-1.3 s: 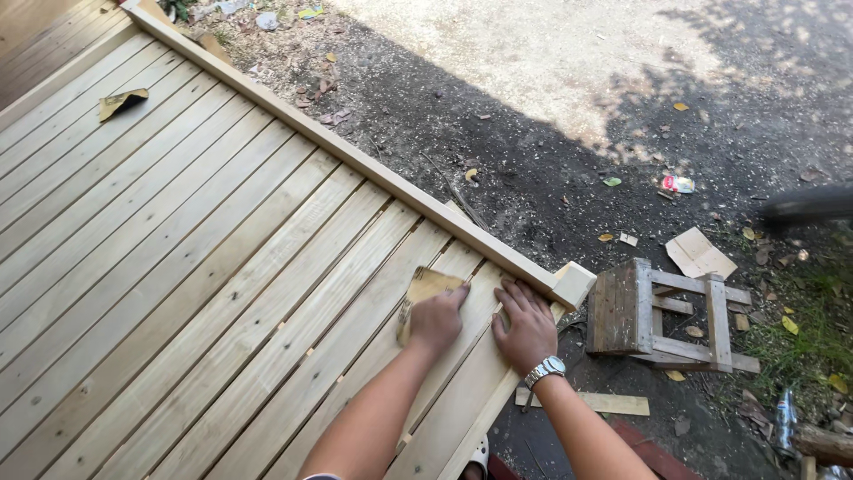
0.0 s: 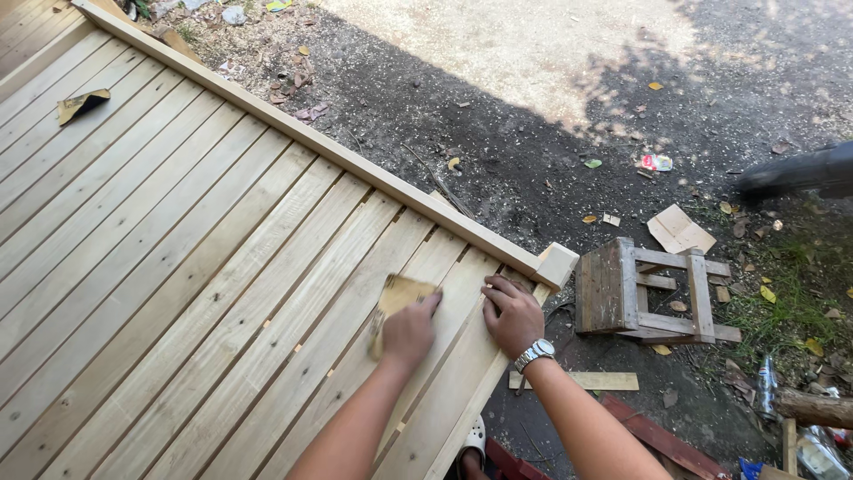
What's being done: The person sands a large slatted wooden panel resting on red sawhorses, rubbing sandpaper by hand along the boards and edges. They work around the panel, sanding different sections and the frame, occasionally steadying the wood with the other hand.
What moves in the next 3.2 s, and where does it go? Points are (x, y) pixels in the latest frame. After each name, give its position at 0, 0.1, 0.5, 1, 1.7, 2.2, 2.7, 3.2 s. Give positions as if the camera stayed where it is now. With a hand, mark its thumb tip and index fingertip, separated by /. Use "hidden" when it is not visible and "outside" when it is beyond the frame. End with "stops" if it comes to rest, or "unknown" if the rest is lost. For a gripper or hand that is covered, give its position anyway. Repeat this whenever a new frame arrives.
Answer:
folded tan sandpaper sheet: (400, 305) (370, 348) (431, 262) (285, 468) outside (284, 474) outside outside
left hand: (423, 312)/(438, 295) (400, 346)/(416, 328) (455, 269)/(465, 256) (321, 466)/(345, 433) outside (317, 475)/(330, 453) outside outside
right hand: (487, 301)/(483, 292) (486, 300)/(482, 292) (486, 301)/(483, 293) (444, 362)/(444, 335) outside/(365, 427) outside/(332, 450) outside outside

